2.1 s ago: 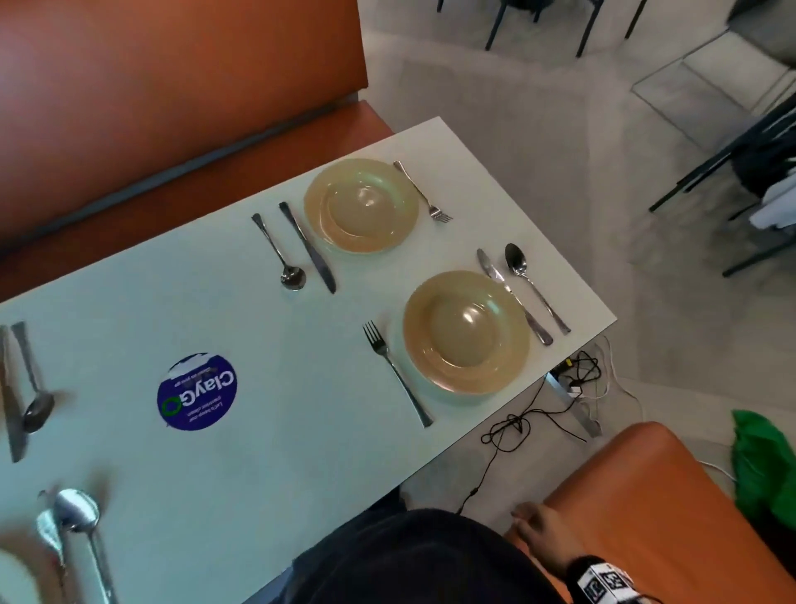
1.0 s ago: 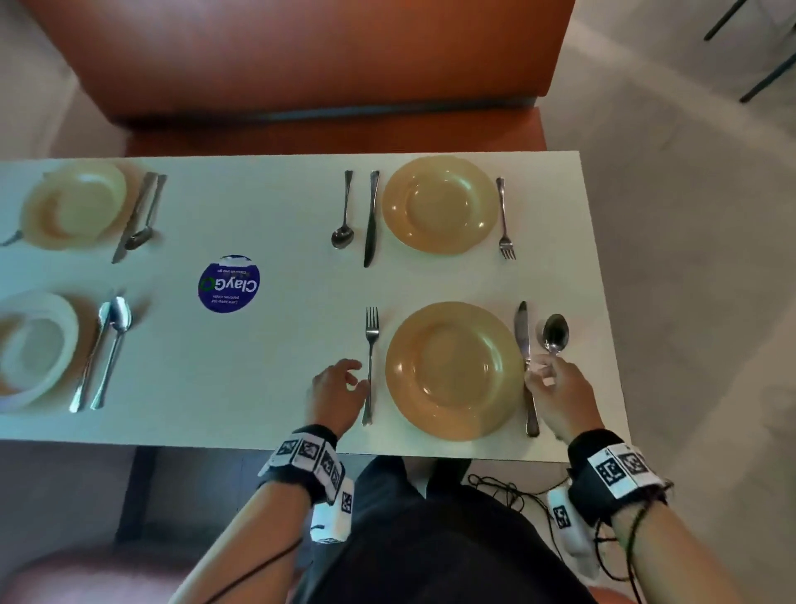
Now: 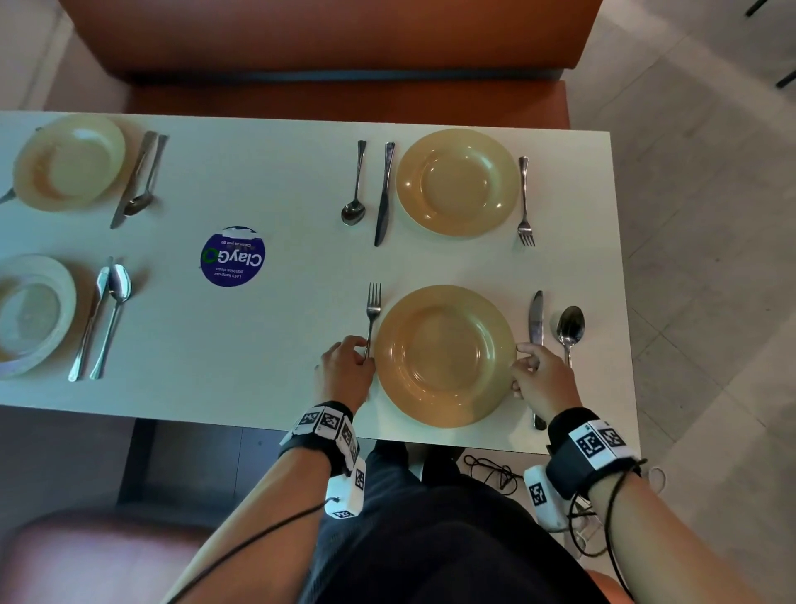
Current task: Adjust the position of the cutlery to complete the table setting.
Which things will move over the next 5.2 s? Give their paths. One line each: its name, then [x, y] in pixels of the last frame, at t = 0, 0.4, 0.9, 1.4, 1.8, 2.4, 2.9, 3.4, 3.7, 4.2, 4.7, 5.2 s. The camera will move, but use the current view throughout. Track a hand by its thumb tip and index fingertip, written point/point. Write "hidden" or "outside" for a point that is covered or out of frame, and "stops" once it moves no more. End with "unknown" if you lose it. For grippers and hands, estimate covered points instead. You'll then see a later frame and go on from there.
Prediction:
silver table knife: [537, 349] [537, 349] [537, 349] hidden hidden hidden [516, 359] stops
silver spoon: [568, 351] [568, 351] [568, 351] [568, 351] [568, 351] [568, 351] hidden hidden hidden [543, 362] stops
left hand: [368, 355]/[366, 343] [369, 355]/[367, 343] [308, 414]/[315, 401] unknown
right hand: [511, 363]/[513, 346] [516, 365]/[512, 347] [559, 369]/[556, 360] unknown

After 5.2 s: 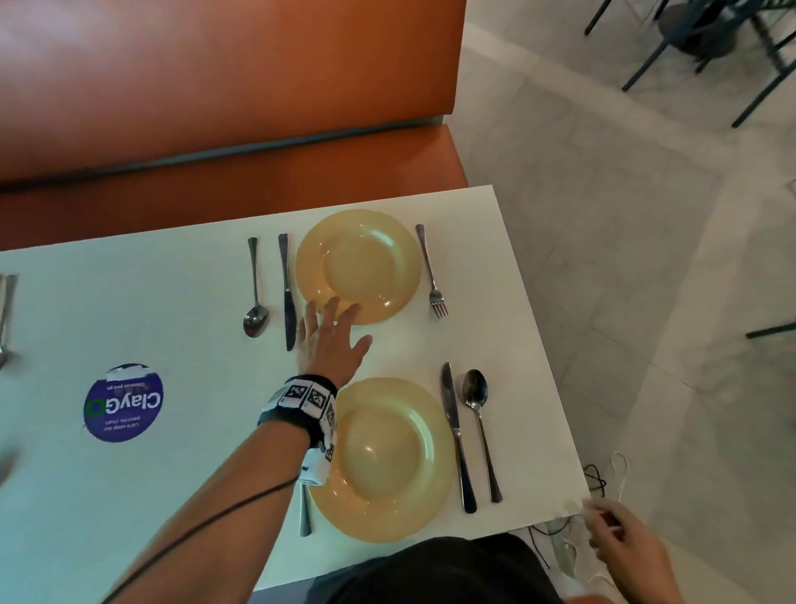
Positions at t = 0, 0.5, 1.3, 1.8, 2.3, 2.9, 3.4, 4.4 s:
left hand: [368, 334]/[354, 304] [367, 330]/[359, 311] [365, 330]/[354, 312] [366, 329]/[354, 311] [302, 321]/[290, 305] [290, 338]/[287, 320] [293, 337]/[290, 319] [282, 319]/[265, 303]
right hand: [585, 515]/[579, 511] [484, 316]/[480, 310] [437, 285]/[432, 273] [435, 281]/[427, 271] [480, 318]/[479, 307] [603, 482]/[601, 474] [592, 530]/[595, 527] [585, 529]/[589, 522]

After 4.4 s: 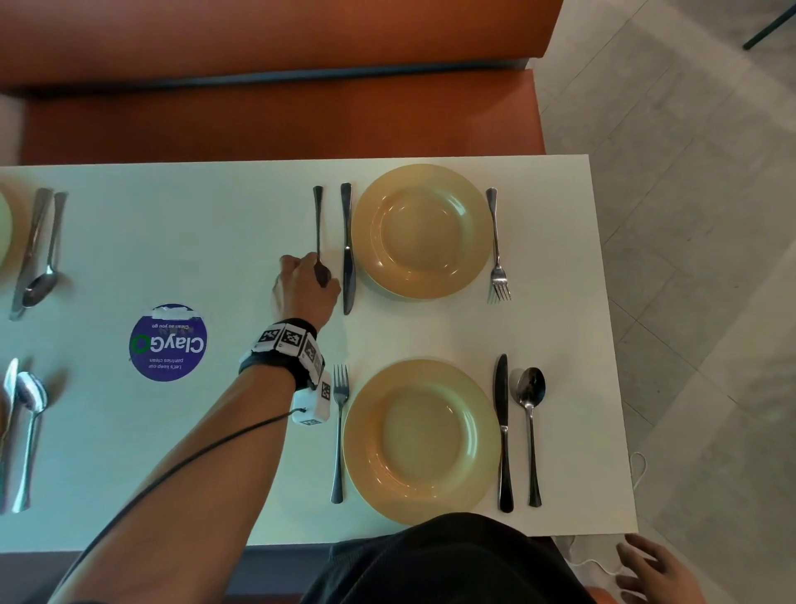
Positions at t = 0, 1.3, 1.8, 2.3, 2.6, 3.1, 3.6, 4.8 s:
left hand: [333, 281]/[316, 260] [324, 274]/[316, 265] [318, 282]/[325, 267] [327, 278]/[318, 264] [339, 296]/[326, 277] [333, 293]/[323, 280] [326, 292]/[315, 282] [335, 292]/[321, 294]

